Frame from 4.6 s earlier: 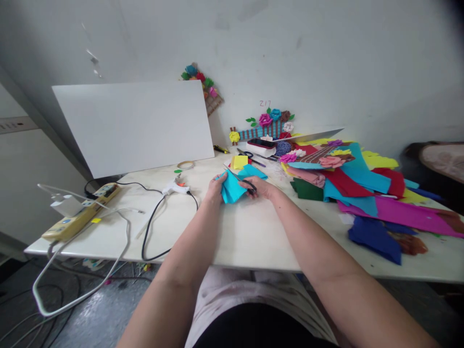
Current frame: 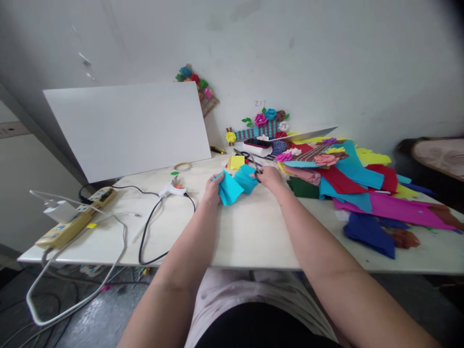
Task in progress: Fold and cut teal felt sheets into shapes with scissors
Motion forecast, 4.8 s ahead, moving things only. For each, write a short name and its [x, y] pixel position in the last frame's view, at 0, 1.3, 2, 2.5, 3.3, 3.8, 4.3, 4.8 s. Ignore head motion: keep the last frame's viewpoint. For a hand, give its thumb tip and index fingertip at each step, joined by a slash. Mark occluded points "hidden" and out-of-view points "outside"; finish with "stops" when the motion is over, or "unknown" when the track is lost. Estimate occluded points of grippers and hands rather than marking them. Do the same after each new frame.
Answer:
teal felt sheet: [230, 189] [233, 174] [239, 190] stops
left hand: [226, 171]/[222, 174] [231, 173]/[228, 175] [231, 175]/[230, 179] [233, 181]/[232, 180] [237, 184]/[232, 188] [236, 179]/[233, 185] [238, 181]/[236, 185] [238, 179]/[229, 188]
right hand: [251, 175]/[257, 175] [241, 173]/[245, 177] [240, 184]/[253, 182] [241, 182]/[241, 180] [243, 182]/[238, 182] [237, 175]/[248, 179] [236, 178]/[250, 181] [241, 166]/[246, 178]

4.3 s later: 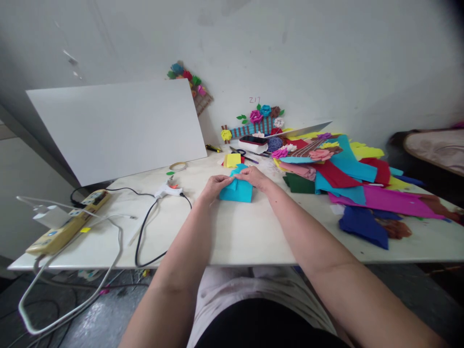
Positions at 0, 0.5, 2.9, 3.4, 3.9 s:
left hand: [234, 179]/[233, 183] [233, 177]/[226, 186] [225, 184]/[230, 179] [229, 182]/[230, 177] [232, 181]/[233, 174]
right hand: [232, 176]/[246, 179] [237, 164]/[242, 176] unknown

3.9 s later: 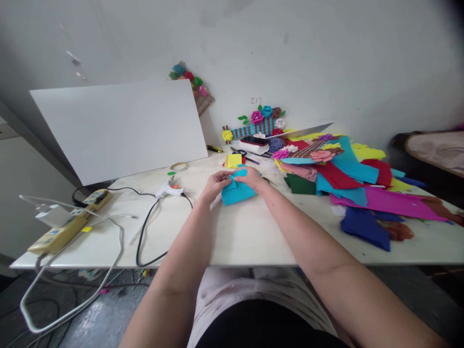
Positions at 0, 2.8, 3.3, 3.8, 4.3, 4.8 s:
left hand: [234, 181]/[234, 175] [227, 172]/[225, 180] [228, 172]/[227, 177] [223, 170]/[219, 181] stops

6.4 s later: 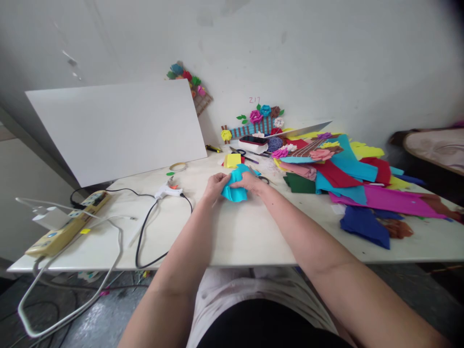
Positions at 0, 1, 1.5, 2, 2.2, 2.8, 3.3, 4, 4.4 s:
teal felt sheet: [235, 189] [233, 182] [232, 182] [234, 180] [232, 178] stops
left hand: [232, 174]/[228, 180] [223, 170]/[221, 178] [223, 169]/[220, 178] [230, 171]/[224, 169] [229, 173]/[226, 175] [234, 178]/[229, 179] [228, 173]/[222, 179] [224, 184]/[216, 180] [224, 179]/[218, 177]
right hand: [228, 185]/[234, 182] [235, 177]/[229, 173] [237, 177]/[229, 177] [238, 172]/[235, 165] stops

